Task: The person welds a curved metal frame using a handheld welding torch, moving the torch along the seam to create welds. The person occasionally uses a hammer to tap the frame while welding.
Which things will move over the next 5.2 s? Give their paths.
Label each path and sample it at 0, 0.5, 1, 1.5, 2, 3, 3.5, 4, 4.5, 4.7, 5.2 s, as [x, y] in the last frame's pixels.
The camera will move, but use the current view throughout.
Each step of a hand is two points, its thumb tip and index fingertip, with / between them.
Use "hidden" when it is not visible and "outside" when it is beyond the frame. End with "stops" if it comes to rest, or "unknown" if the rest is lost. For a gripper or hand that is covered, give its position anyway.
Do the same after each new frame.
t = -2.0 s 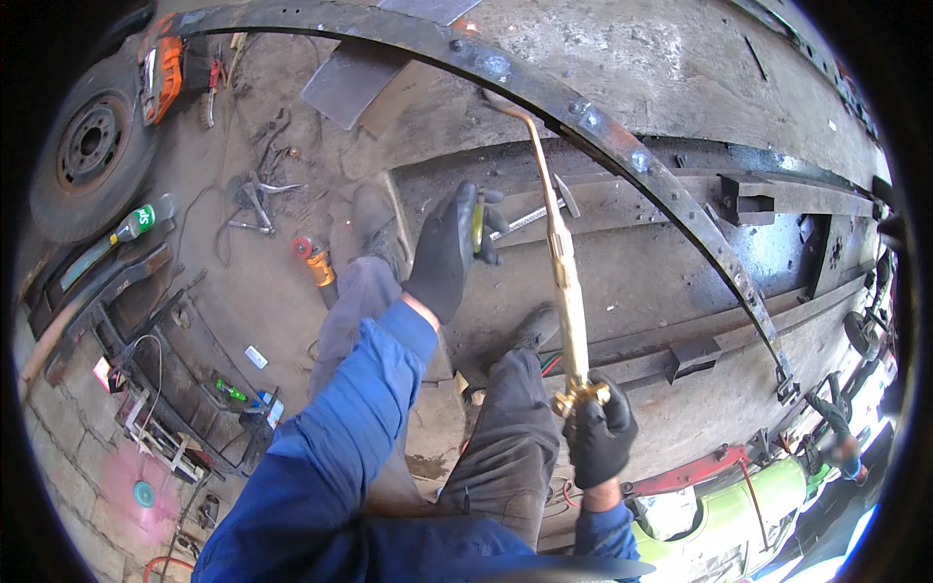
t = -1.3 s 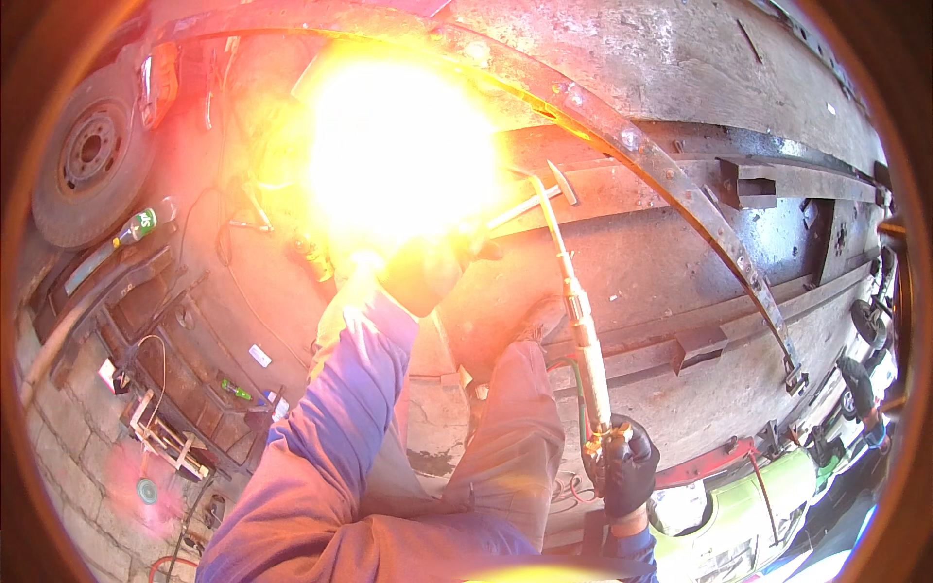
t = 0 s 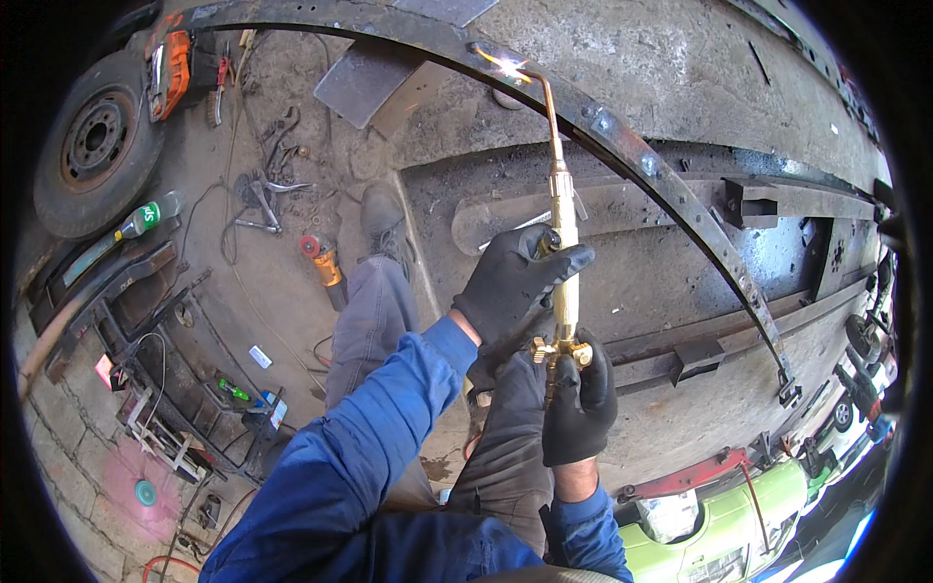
brass welding torch: [564, 229] [563, 223] [564, 222] [564, 222] [561, 222] [558, 223] [556, 224] [556, 223] [548, 219] [541, 219] [517, 227]
left hand: [589, 259]/[565, 269] [589, 253]/[562, 267] [588, 251]/[563, 266] [587, 253]/[567, 266] [591, 252]/[569, 263] [580, 246]/[569, 259] [576, 246]/[566, 260] [575, 247]/[567, 259] [566, 233]/[561, 251] [552, 230]/[550, 251] [526, 242]/[525, 263]
right hand: [561, 363]/[578, 337] [531, 370]/[574, 327] [533, 369]/[574, 328] [530, 368]/[572, 329] [530, 368]/[569, 330] [532, 368]/[569, 330] [549, 366]/[571, 334] [550, 367]/[572, 334] [542, 366]/[563, 335] [560, 367]/[557, 331] [512, 236]/[529, 226]

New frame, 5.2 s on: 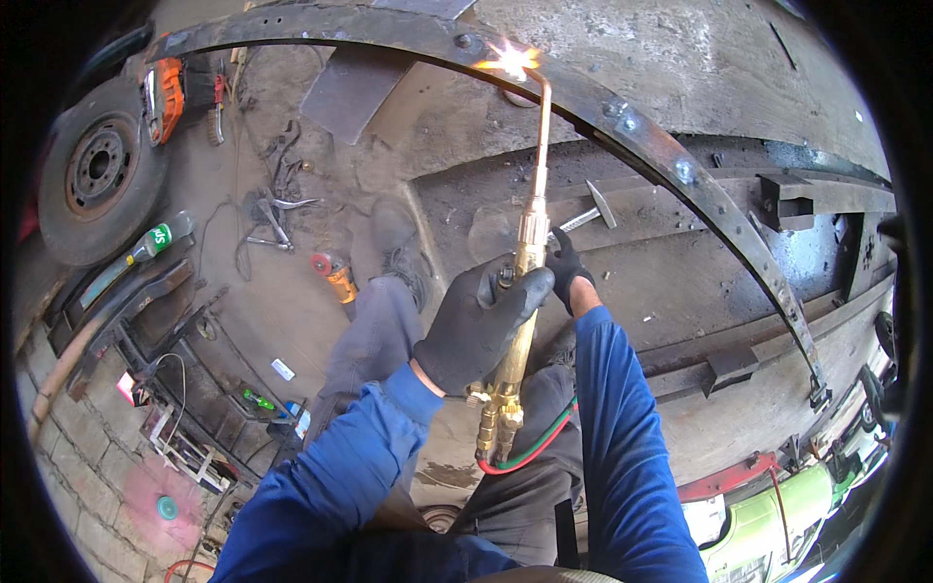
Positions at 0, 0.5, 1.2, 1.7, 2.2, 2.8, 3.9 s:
brass welding torch: [531, 255] [538, 248] [551, 251] stops
small metal-handled hammer: [577, 220] [578, 223] [751, 303] [751, 258] [756, 249] stops
left hand: [541, 276]/[541, 296] [553, 274]/[549, 289] [566, 270]/[550, 299] [570, 265]/[562, 286] [567, 268]/[554, 296] stops
right hand: [535, 246]/[553, 233] [542, 245]/[555, 241] [749, 371]/[758, 346] [788, 305]/[786, 278] [796, 286]/[795, 265] stops

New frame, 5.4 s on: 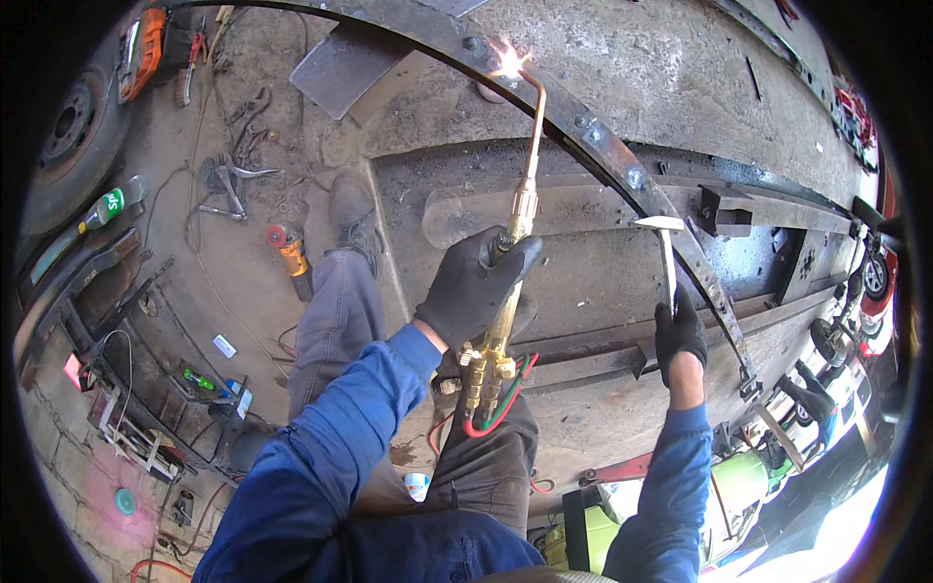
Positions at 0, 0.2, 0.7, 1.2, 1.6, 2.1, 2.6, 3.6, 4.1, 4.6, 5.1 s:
brass welding torch: [520, 229] [518, 231] [518, 229] [521, 230] [494, 218] [484, 218] [502, 224] [524, 228] stops
small metal-handled hammer: [668, 262] [664, 256] [649, 197] [582, 130] [550, 100] [544, 97] [556, 82] [626, 169] stops
left hand: [533, 247]/[519, 267] [530, 247]/[522, 266] [531, 246]/[521, 266] [534, 248]/[519, 267] [511, 249]/[507, 257] [501, 248]/[497, 255] [516, 247]/[512, 263] [535, 248]/[527, 266] stops
right hand: [665, 307]/[678, 285] [654, 274]/[666, 259] [624, 223]/[632, 211] [575, 162]/[596, 126] [552, 136]/[564, 97] [550, 123]/[566, 82] [555, 123]/[572, 86] [632, 204]/[639, 168] [631, 202]/[640, 166] [632, 208]/[639, 173] [630, 210]/[637, 171]

